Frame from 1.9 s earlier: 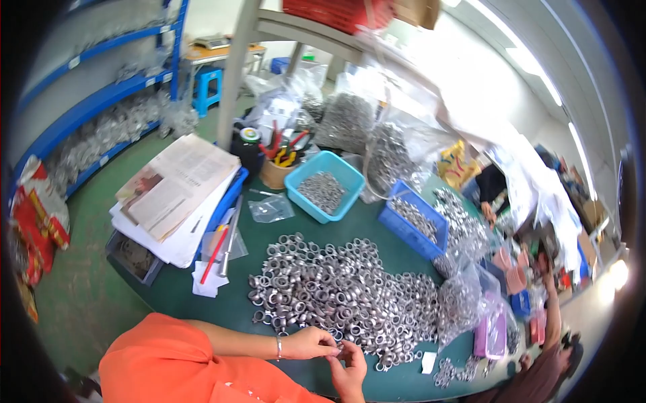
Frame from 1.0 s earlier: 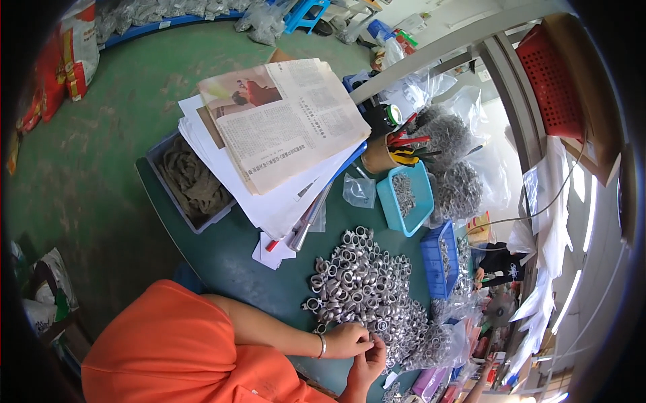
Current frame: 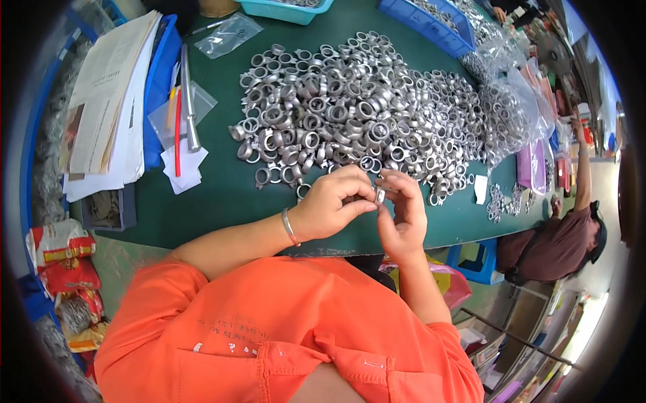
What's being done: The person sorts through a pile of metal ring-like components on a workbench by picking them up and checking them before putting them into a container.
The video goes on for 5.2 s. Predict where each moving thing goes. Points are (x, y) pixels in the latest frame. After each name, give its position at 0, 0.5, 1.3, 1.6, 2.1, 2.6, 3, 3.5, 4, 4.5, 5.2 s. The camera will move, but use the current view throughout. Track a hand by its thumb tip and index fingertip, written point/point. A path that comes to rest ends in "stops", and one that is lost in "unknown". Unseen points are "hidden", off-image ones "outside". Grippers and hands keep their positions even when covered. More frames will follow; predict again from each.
silver metal ring: (380, 195) (381, 193) (340, 187) (339, 191) (341, 197) (335, 185) hidden hidden hidden hidden hidden
silver metal ring: hidden hidden hidden hidden hidden hidden hidden (381, 182) (377, 196) (387, 195) hidden
handful of silver metal rings: hidden hidden hidden hidden hidden hidden hidden (343, 190) (345, 199) (346, 209) (350, 201)
left hand: (370, 207)/(370, 201) (364, 197)/(364, 189) (365, 187)/(362, 191) (365, 199)/(368, 191) (367, 203)/(369, 197) (360, 186)/(362, 184) (362, 180)/(372, 183) (365, 190)/(367, 190) (368, 207)/(369, 201) (365, 189)/(370, 195) (358, 178)/(362, 178)
right hand: (384, 198)/(391, 176) (388, 200)/(393, 180) (371, 205)/(377, 201) (378, 199)/(384, 188) (375, 207)/(398, 193) (391, 206)/(388, 180) (369, 207)/(370, 195) (377, 194)/(388, 187) (395, 188)/(377, 186) (381, 207)/(398, 193) (373, 197)/(379, 192)

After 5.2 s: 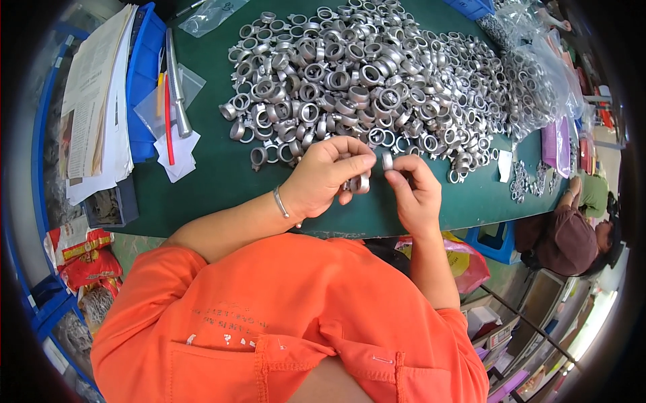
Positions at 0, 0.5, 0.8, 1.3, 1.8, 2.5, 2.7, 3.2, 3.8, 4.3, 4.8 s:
silver metal ring: (387, 161) (389, 169) (399, 173) hidden hidden hidden hidden hidden hidden hidden hidden
handful of silver metal rings: (357, 183) (349, 176) (354, 184) (348, 170) (344, 170) (343, 174) (345, 178) (346, 172) (347, 197) (347, 181) (346, 176)
silver metal ring: hidden hidden hidden hidden hidden (383, 124) (379, 151) (385, 166) hidden hidden hidden
left hand: (366, 157)/(371, 157) (376, 182)/(381, 174) (355, 166)/(374, 165) (351, 142)/(371, 152) (359, 147)/(364, 146) (360, 146)/(366, 148) (362, 149)/(369, 156) (374, 179)/(375, 175) (361, 148)/(383, 174) (371, 163)/(371, 167) (369, 159)/(369, 160)
right hand: (385, 177)/(391, 171) (383, 184)/(392, 159) (389, 184)/(411, 164) (398, 131)/(402, 119) (400, 119)/(397, 101) (380, 140)/(389, 132) (373, 165)/(382, 156) (407, 161)/(398, 151) (386, 191)/(374, 191) (402, 116)/(406, 110) (414, 114)/(413, 108)

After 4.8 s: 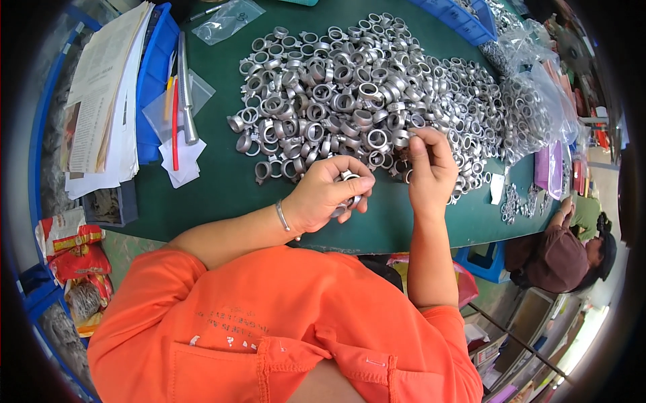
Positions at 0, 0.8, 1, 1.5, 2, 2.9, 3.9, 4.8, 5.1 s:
handful of silver metal rings: (346, 194) (352, 196) (349, 197) (351, 188) (350, 190) (447, 260) hidden hidden hidden
silver metal ring: (406, 136) (384, 185) (382, 179) (385, 183) (386, 194) (354, 195) hidden (308, 189) (308, 189)
silver metal ring: hidden hidden hidden hidden hidden hidden (344, 199) (361, 237) (312, 225)
left hand: (369, 179)/(369, 180) (374, 197)/(376, 191) (370, 183)/(376, 187) (373, 192)/(375, 192) (372, 196)/(373, 187) (347, 180)/(357, 178) (321, 200)/(324, 194) (335, 218)/(343, 226) (335, 204)/(339, 213)
right hand: (413, 138)/(413, 133) (392, 189)/(381, 172) (379, 200)/(383, 167) (378, 199)/(384, 169) (375, 202)/(396, 176) (466, 253)/(464, 242) (349, 212)/(353, 203) (362, 249)/(375, 235) (383, 192)/(382, 183)

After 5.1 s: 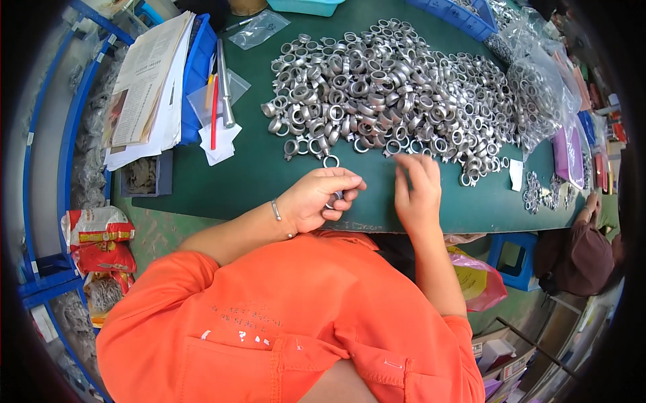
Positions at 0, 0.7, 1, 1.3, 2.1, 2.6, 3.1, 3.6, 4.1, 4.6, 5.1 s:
silver metal ring: (334, 198) (344, 168) (347, 173) (345, 175) hidden hidden hidden hidden hidden hidden hidden
silver metal ring: (393, 147) (384, 172) (383, 168) (384, 173) hidden hidden hidden hidden hidden hidden hidden
handful of silver metal rings: hidden hidden hidden hidden (348, 167) (344, 180) (343, 177) (343, 166) (345, 175) (340, 193) (342, 172)
silver metal ring: hidden hidden hidden hidden hidden hidden (388, 134) (379, 162) (381, 171) hidden hidden
left hand: (356, 178)/(359, 187) (369, 171)/(371, 169) (373, 182)/(373, 175) (371, 181)/(375, 172) (373, 173)/(374, 170) (359, 163)/(367, 163) (363, 166)/(362, 168) (371, 169)/(373, 170) (368, 179)/(372, 176) (358, 169)/(362, 177) (365, 162)/(368, 162)
right hand: (401, 170)/(399, 159) (383, 188)/(391, 174) (391, 178)/(397, 162) (389, 178)/(391, 165) (381, 178)/(385, 172) (383, 182)/(379, 175) (392, 148)/(393, 143) (394, 161)/(386, 150) (395, 165)/(381, 160) (395, 145)/(390, 133) (380, 171)/(381, 165)

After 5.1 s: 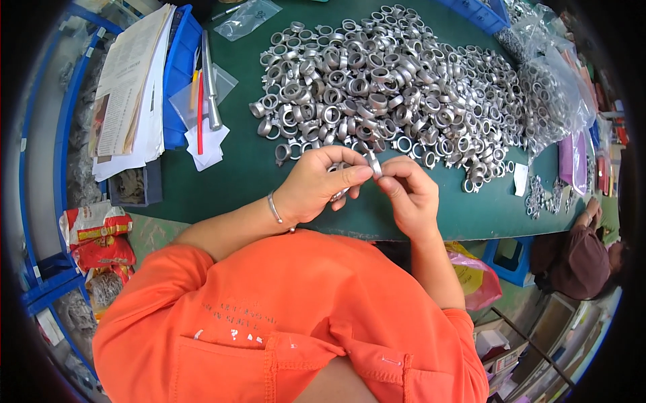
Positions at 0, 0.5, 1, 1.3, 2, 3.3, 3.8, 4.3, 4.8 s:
handful of silver metal rings: (338, 181) (343, 186) (336, 173) (337, 175) (347, 185) (346, 190) (351, 193) (343, 199) (335, 187)
silver metal ring: (374, 165) (380, 183) hidden hidden hidden hidden hidden hidden hidden
silver metal ring: hidden hidden hidden (387, 140) (380, 177) (377, 177) (387, 180) (395, 169) (576, 107)
silver metal ring: hidden hidden hidden hidden (398, 189) (404, 194) (418, 194) hidden hidden
left hand: (364, 171)/(367, 170) (364, 187)/(366, 182) (357, 181)/(354, 172) (358, 183)/(356, 175) (366, 185)/(368, 176) (365, 171)/(369, 180) (368, 171)/(373, 181) (361, 178)/(359, 193) (349, 161)/(352, 166)
right hand: (379, 180)/(381, 175) (386, 184)/(385, 168) (406, 161)/(404, 152) (390, 146)/(394, 143) (377, 188)/(377, 168) (378, 191)/(390, 179) (386, 190)/(410, 179) (397, 180)/(402, 172) (585, 101)/(581, 99)

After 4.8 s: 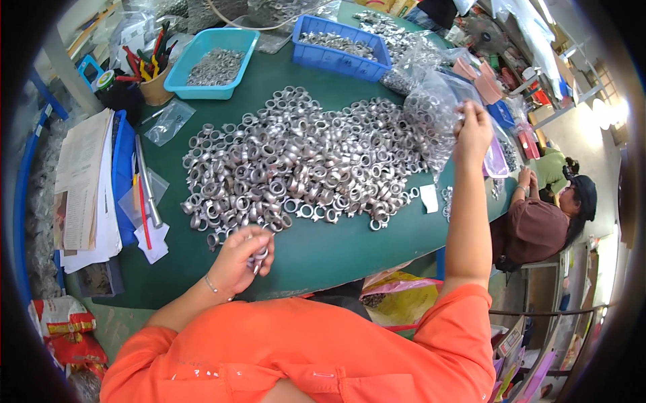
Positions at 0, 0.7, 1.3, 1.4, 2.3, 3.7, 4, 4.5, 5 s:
handful of silver metal rings: (258, 258) (422, 303) hidden hidden hidden hidden hidden hidden hidden
silver metal ring: hidden hidden (308, 209) (309, 210) (301, 254) (257, 247) (258, 252) (256, 249) (263, 259)
silver metal ring: hidden hidden hidden hidden hidden (286, 236) (289, 241) (290, 246) (276, 253)
left hand: (264, 236)/(268, 239) (307, 240)/(309, 239) (281, 242)/(282, 237) (278, 247)/(279, 242) (283, 250)/(287, 253) (279, 250)/(279, 246) (282, 254)/(283, 248) (281, 254)/(277, 244) (268, 236)/(286, 240)
right hand: (468, 104)/(463, 104) (433, 291)/(427, 292) (326, 233)/(319, 222) (317, 222)/(312, 211) (306, 265)/(315, 244) (298, 239)/(292, 217) (292, 253)/(292, 225) (290, 253)/(296, 236) (299, 251)/(304, 247)

